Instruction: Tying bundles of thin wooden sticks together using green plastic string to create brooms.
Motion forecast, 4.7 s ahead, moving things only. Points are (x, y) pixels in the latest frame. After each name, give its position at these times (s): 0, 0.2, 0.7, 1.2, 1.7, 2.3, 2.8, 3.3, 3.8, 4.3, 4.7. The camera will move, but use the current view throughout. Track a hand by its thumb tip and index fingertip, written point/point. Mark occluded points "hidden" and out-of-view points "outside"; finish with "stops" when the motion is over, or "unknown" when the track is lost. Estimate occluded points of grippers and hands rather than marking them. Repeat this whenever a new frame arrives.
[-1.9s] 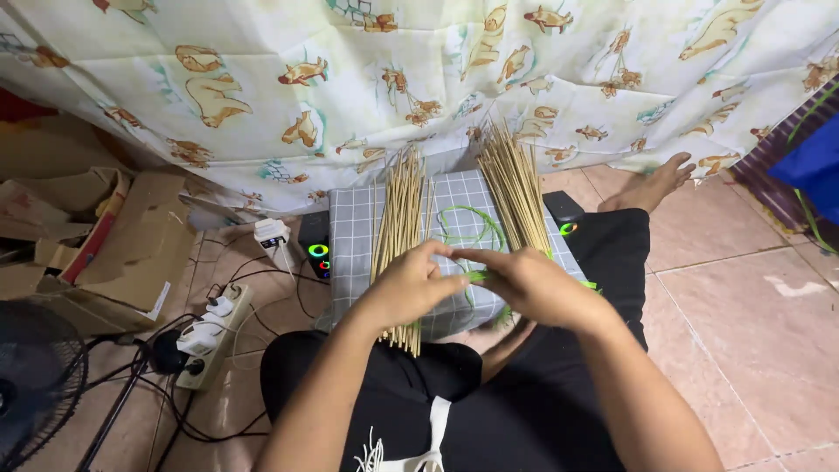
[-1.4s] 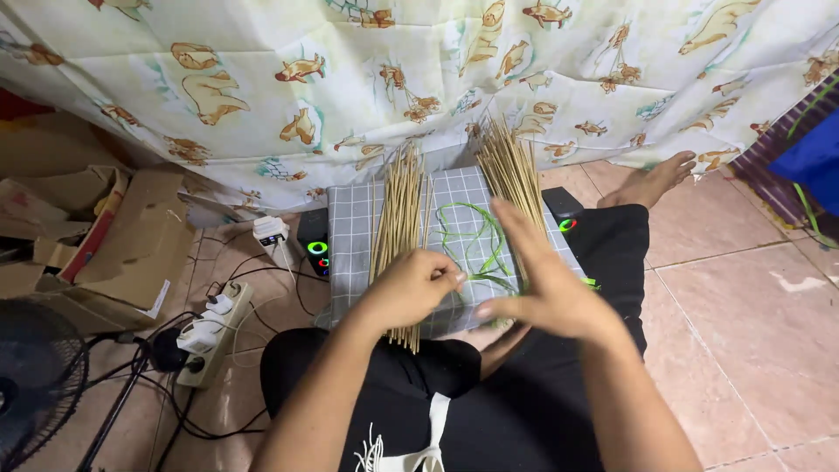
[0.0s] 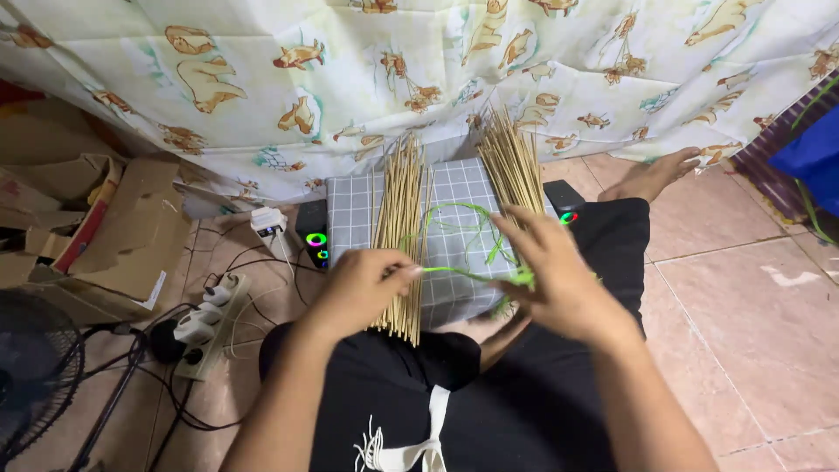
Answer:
green plastic string: (469, 267) (481, 243) (462, 267) (488, 240) (492, 252) (497, 249) (497, 249) (493, 250) (491, 243) (483, 251) (489, 275)
left hand: (410, 272)/(416, 279) (441, 291)/(441, 298) (370, 260)/(376, 273) (505, 278)/(510, 273) (466, 230)/(492, 229) (501, 272)/(510, 292) (500, 271)/(505, 291) (497, 284)/(500, 283) (475, 272)/(490, 277) (475, 279)/(482, 288) (481, 288)/(493, 290)
right hand: (504, 284)/(492, 217) (437, 309)/(424, 260) (541, 279)/(541, 300) (519, 282)/(524, 299) (504, 279)/(502, 284) (512, 269)/(514, 290) (503, 252)/(500, 274) (489, 260)/(484, 272) (488, 254)/(483, 262) (484, 258)/(483, 264) (493, 271)/(498, 280)

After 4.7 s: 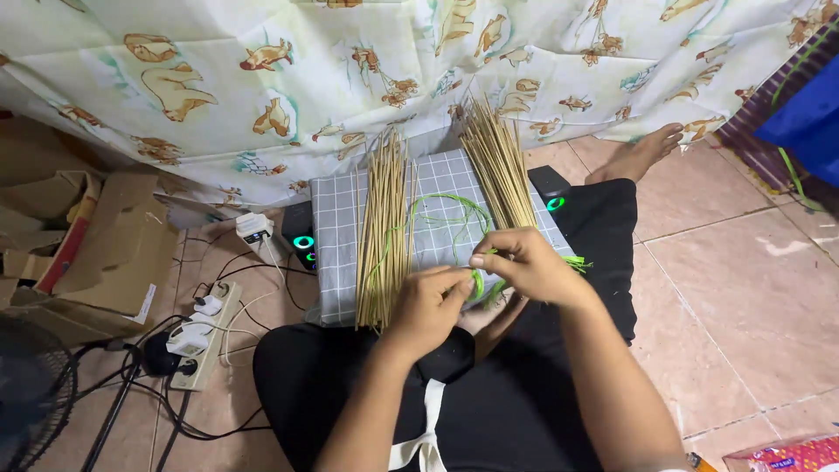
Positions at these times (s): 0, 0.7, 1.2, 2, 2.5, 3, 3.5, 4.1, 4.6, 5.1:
green plastic string: (473, 265) (464, 265) (454, 260) (464, 270) (464, 252) (469, 236) (487, 251) (490, 243) (424, 274) (435, 251)
left hand: (466, 279)/(478, 280) (469, 263)/(474, 261) (458, 257)/(458, 253) (456, 261)/(465, 269) (429, 245)/(429, 250) (429, 243)/(445, 250) (466, 278)/(478, 285) (428, 267)/(435, 263) (337, 232)/(337, 233) (183, 264)/(186, 258)
right hand: (477, 261)/(483, 270) (485, 274)/(478, 280) (462, 273)/(462, 267) (463, 294)/(473, 240) (515, 250)/(504, 254) (532, 251)/(535, 228) (526, 204)/(501, 214) (637, 188)/(651, 192) (451, 299)/(440, 293) (665, 239)/(650, 232)

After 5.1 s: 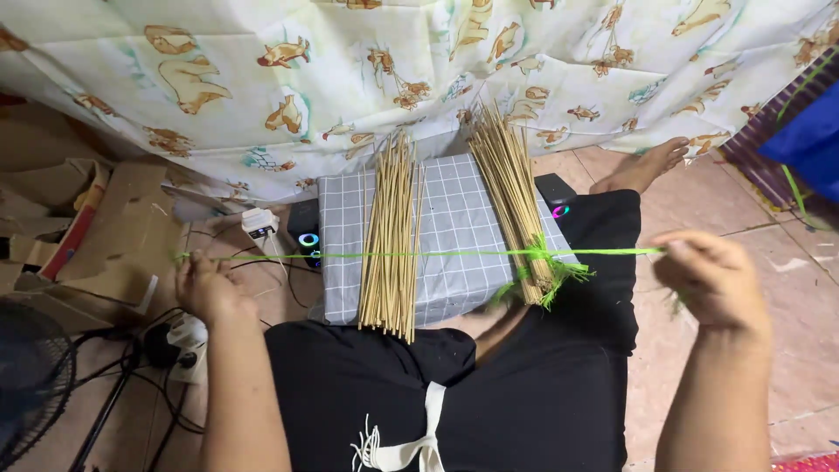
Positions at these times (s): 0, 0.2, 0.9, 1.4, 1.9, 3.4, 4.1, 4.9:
green plastic string: (446, 253) (477, 244) (503, 252) (486, 256) (478, 259) (475, 259) (463, 259) (464, 260)
left hand: (193, 256)/(197, 250) (247, 234)/(239, 226) (507, 269)/(517, 249) (466, 267)/(477, 286) (465, 267)/(476, 258) (464, 274)/(469, 287) (445, 279)/(443, 298) (455, 292)/(449, 312)
right hand: (678, 251)/(663, 243) (765, 247)/(755, 247) (506, 240)/(491, 223) (515, 233)/(510, 238) (497, 289)/(484, 277) (468, 266)/(471, 279) (456, 268)/(452, 271) (468, 282)/(459, 286)

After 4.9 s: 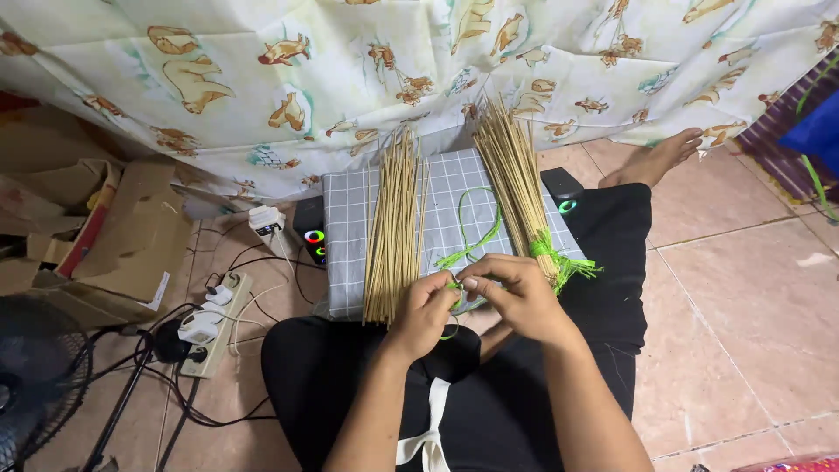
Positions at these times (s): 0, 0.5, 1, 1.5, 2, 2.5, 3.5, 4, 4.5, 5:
left hand: (456, 289)/(449, 309) (458, 281)/(469, 295) (450, 286)/(461, 290) (451, 300)/(457, 297) (457, 282)/(457, 273) (441, 278)/(441, 268) (443, 287)/(449, 293) (444, 279)/(448, 280) (460, 277)/(456, 277) (428, 262)/(417, 250)
right hand: (468, 280)/(459, 283) (471, 272)/(462, 272) (459, 270)/(454, 270) (471, 285)/(464, 286) (478, 273)/(471, 274) (446, 281)/(440, 272) (461, 275)/(453, 277) (450, 286)/(447, 274) (483, 273)/(477, 297) (513, 248)/(509, 270)

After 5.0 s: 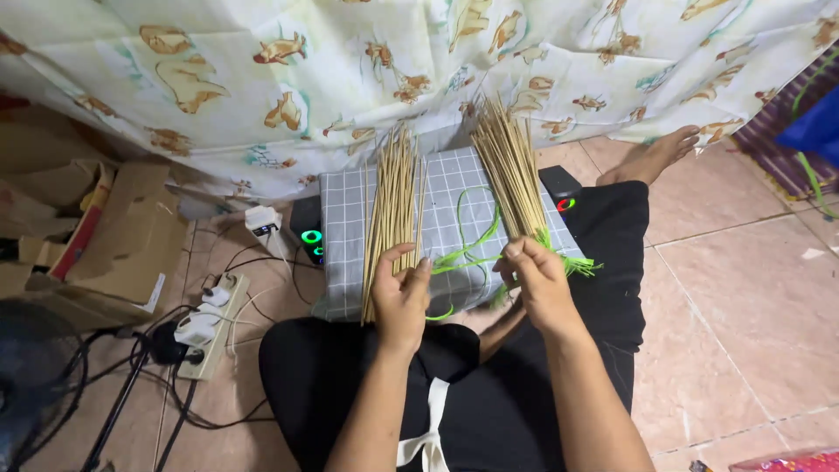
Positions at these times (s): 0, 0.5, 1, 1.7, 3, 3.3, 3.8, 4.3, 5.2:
bundle of thin wooden sticks: (395, 227) (395, 227) (399, 226) (401, 221) (402, 218) (420, 168) (446, 119) (416, 125) (375, 132)
green plastic string: (465, 260) (461, 247) (481, 243) (479, 240) (478, 243) stops
left hand: (426, 262)/(415, 249) (445, 273)/(459, 281) (412, 257)/(387, 251) (410, 258)/(384, 238) (416, 246)/(414, 246) (440, 252)/(427, 241) (430, 221)/(419, 211) (429, 215)/(417, 222) (450, 228)/(446, 242)
right hand: (511, 247)/(507, 270) (501, 249)/(502, 215) (506, 245)/(521, 218) (477, 262)/(462, 252) (479, 262)/(467, 254) (474, 264)/(466, 255) (474, 265)/(466, 257) (476, 267)/(464, 256) (430, 300)/(440, 313)

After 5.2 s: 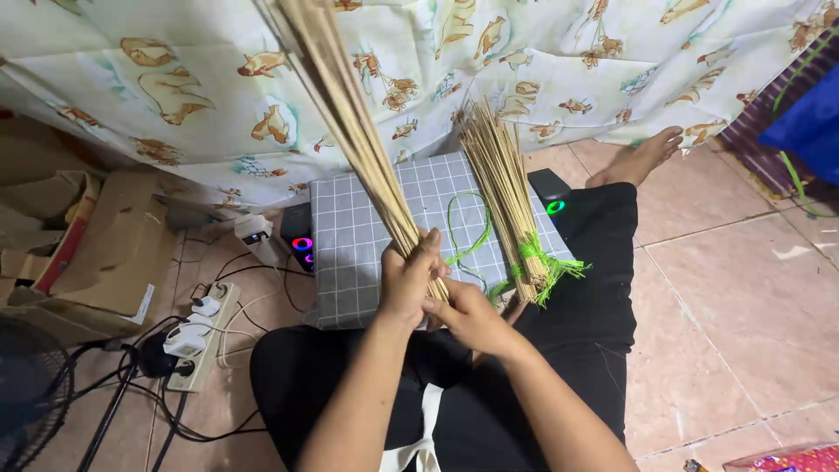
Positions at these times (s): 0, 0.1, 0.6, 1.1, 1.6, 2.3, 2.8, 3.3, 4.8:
bundle of thin wooden sticks: (354, 138) (377, 140) (317, 161) (268, 224) (301, 323) (325, 315) (226, 273) (210, 300) (237, 344)
green plastic string: (467, 250) (466, 250) (466, 250) (469, 251) (467, 248) (445, 251) (452, 267) (438, 261) (503, 316)
left hand: (435, 231)/(433, 245) (439, 230)/(436, 248) (432, 250)/(440, 265) (440, 279)/(444, 262) (429, 314)/(411, 310) (426, 286)/(424, 293) (407, 268)/(401, 273) (391, 264)/(386, 272) (448, 306)/(429, 293)
right hand: (419, 304)/(429, 316) (417, 305)/(428, 317) (422, 314)/(435, 314) (444, 316)/(457, 307) (487, 263)/(498, 208) (435, 287)/(435, 308) (473, 329)/(467, 307) (430, 327)/(434, 340) (483, 323)/(472, 339)

